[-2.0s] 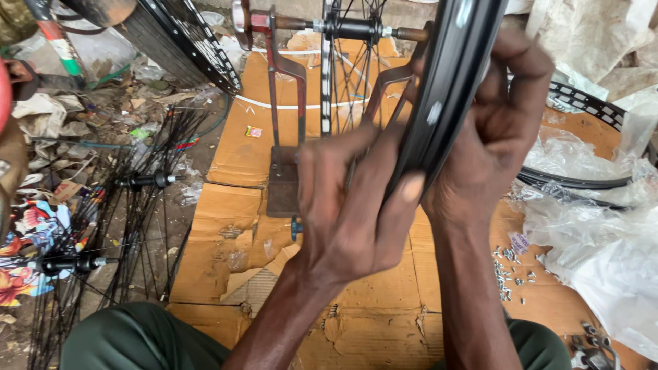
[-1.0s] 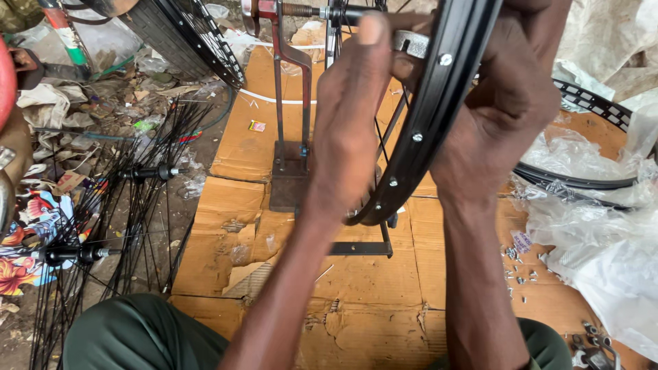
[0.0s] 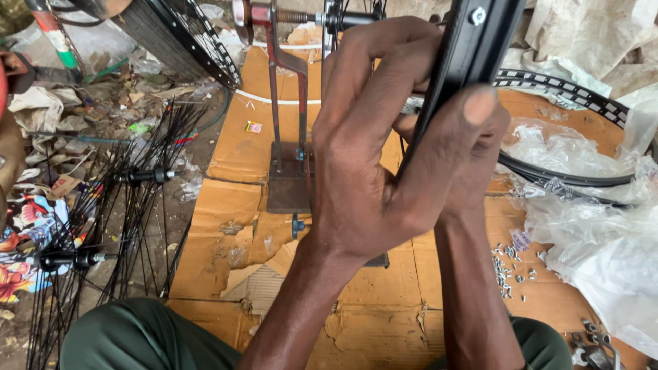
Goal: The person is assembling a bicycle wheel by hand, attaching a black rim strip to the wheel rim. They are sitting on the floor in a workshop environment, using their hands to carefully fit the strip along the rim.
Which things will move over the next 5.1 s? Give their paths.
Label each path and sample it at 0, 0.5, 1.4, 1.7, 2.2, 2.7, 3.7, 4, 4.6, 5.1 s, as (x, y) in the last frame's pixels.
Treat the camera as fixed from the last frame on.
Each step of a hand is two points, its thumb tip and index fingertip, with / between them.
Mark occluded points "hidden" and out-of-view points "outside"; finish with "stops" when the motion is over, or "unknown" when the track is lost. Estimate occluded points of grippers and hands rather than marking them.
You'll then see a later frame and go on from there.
black spoked bicycle wheel: (442, 67) (415, 68) (417, 113) (405, 103) (418, 72) (425, 63) (402, 127) (412, 128) (411, 139) (413, 127)
round silver spoke wrench: (413, 105) (396, 100) (402, 91) (394, 80) hidden hidden (404, 63) (406, 93) (427, 135) (438, 155)
left hand: (462, 112)/(443, 60) (443, 60)/(431, 18) (330, 46)/(413, 91) (381, 197)/(371, 155) (413, 132)/(402, 65) (428, 93)/(412, 12) (382, 56)/(399, 90) (408, 55)/(423, 89) (461, 48)/(425, 104) (362, 192)/(388, 177)
right hand: (423, 115)/(417, 97) (420, 92)/(412, 71) (379, 104)/(430, 93) (381, 98)/(423, 86) (435, 70)/(437, 45) (443, 70)/(422, 65) (414, 78)/(423, 75) (400, 116)/(435, 72) (400, 108)/(434, 79) (415, 170)/(423, 138)

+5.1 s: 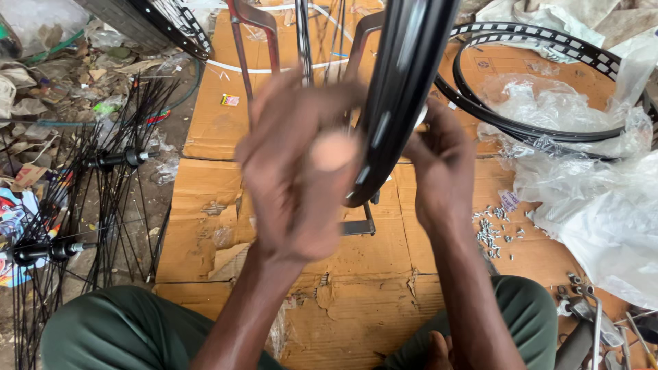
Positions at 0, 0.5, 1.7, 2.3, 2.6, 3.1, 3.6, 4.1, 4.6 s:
black spoked bicycle wheel: (380, 77) (360, 85) (369, 107) (379, 91) (380, 85) (378, 75) (373, 77) (374, 71) (368, 76)
round silver spoke wrench: (421, 116) (399, 157) hidden (409, 161) (417, 155) (405, 171) (431, 155) hidden hidden
left hand: (320, 157)/(359, 141) (315, 186)/(310, 162) (286, 137)/(302, 158) (267, 168)/(271, 189) (268, 171)/(273, 190) (275, 183)/(277, 189) (282, 198)/(287, 183) (291, 212)/(295, 193) (287, 211)/(290, 191)
right hand: (397, 134)/(405, 98) (382, 168)/(396, 142) (385, 169)/(382, 164) (403, 165)/(392, 152) (414, 160)/(400, 146) (397, 169)/(390, 159) (426, 165)/(421, 155) (391, 172)/(391, 153) (400, 163)/(399, 157)

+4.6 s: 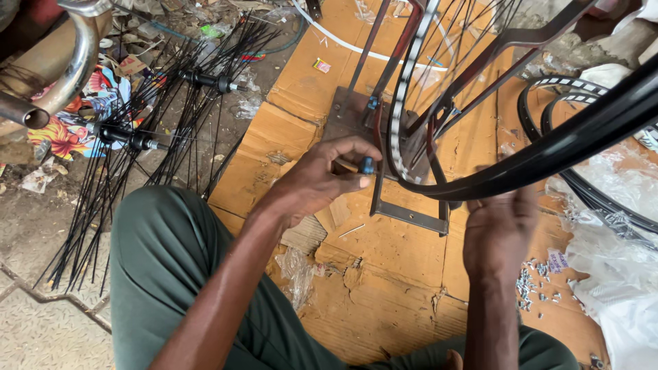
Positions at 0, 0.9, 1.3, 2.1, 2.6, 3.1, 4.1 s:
black spoked bicycle wheel: (504, 82) (514, 78) (522, 73) (521, 83) (519, 83) (522, 85) (536, 82)
left hand: (376, 180)/(379, 164) (375, 175)/(376, 165) (443, 115)/(430, 63) (472, 100)/(452, 118) (634, 142)/(546, 128) (509, 189)/(482, 179) outside/(614, 77)
right hand: (497, 178)/(498, 172) (517, 182)/(524, 165) (522, 186)/(536, 166) (498, 185)/(498, 176) (487, 190)/(494, 177) (493, 189)/(494, 178) (493, 188)/(496, 174)

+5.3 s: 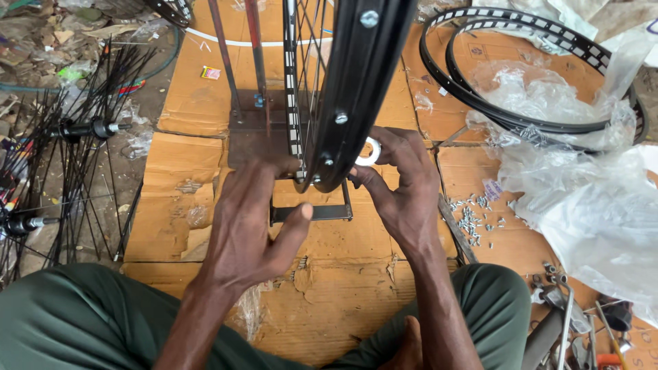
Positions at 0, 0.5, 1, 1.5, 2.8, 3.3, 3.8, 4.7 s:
black spoked bicycle wheel: (344, 77) (323, 76) (324, 71) (345, 52) outside outside outside outside
round silver spoke wrench: (367, 151) (360, 152) (354, 150) hidden hidden hidden outside hidden
left hand: (304, 202)/(293, 164) (300, 186)/(294, 170) (296, 190)/(292, 178) (312, 179)/(303, 158) (326, 105)/(314, 36) (328, 102)/(314, 30) (326, 110)/(311, 38) (342, 93)/(306, 21)
right hand: (349, 172)/(366, 130) (348, 172)/(362, 132) (343, 172)/(354, 129) (347, 116)/(359, 65) outside outside outside outside

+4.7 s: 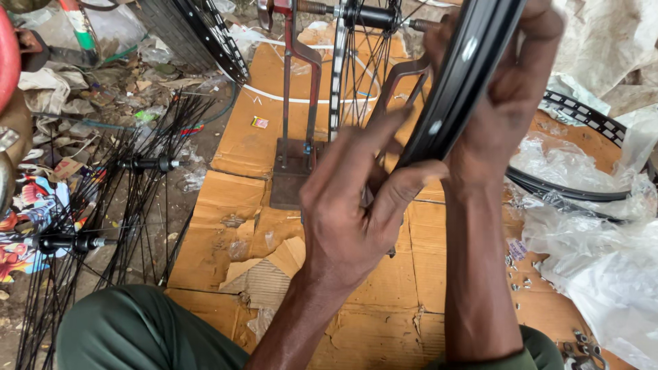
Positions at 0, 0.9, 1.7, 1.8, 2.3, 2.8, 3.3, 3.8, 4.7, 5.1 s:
black spoked bicycle wheel: (427, 72) (425, 79) (415, 106) (414, 101) (425, 86) (425, 80) (422, 78) (432, 87) (421, 98) (419, 85)
left hand: (421, 165)/(399, 115) (406, 164)/(408, 146) (399, 170)/(407, 150) (398, 171)/(404, 155) (407, 160)/(410, 145) (420, 137)/(425, 120) (426, 120)/(434, 106) (428, 146)/(421, 95) (411, 153)/(410, 100) (413, 148)/(407, 102)
right hand: (445, 58)/(484, 30) (473, 14)/(507, 17) (450, 34)/(446, 50) (464, 47)/(456, 54) (472, 19)/(483, 27) (509, 1)/(497, 46) (493, 8)/(501, 31) (452, 40)/(444, 53) (454, 29)/(458, 43) (415, 25)/(437, 30)

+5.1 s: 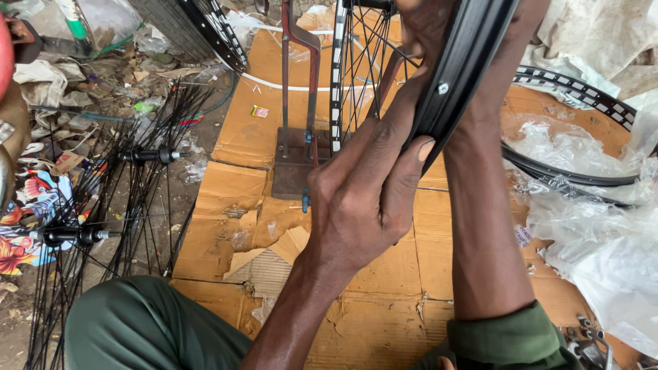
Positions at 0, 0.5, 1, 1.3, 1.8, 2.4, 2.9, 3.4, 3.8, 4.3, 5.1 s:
black spoked bicycle wheel: (422, 67) (423, 57) (425, 52) (423, 49) (424, 60) (428, 56) (423, 62) (421, 59) (424, 65) (415, 78) (425, 54)
round silver spoke wrench: hidden (443, 9) outside outside hidden hidden (447, 6) (445, 15) (443, 21) (440, 20) (435, 19)
left hand: (415, 134)/(409, 85) (414, 139)/(408, 92) (409, 142)/(408, 92) (430, 142)/(412, 79) (400, 164)/(399, 121) (401, 157)/(402, 111) (417, 134)/(411, 89) (414, 136)/(410, 97) (413, 134)/(415, 96) (413, 136)/(410, 101) (415, 144)/(407, 116)
right hand: (418, 3)/(441, 8) (416, 25)/(441, 13) (467, 18)/outside (464, 22)/outside outside outside outside outside/(491, 26) (418, 37)/outside (442, 36)/(455, 35) outside

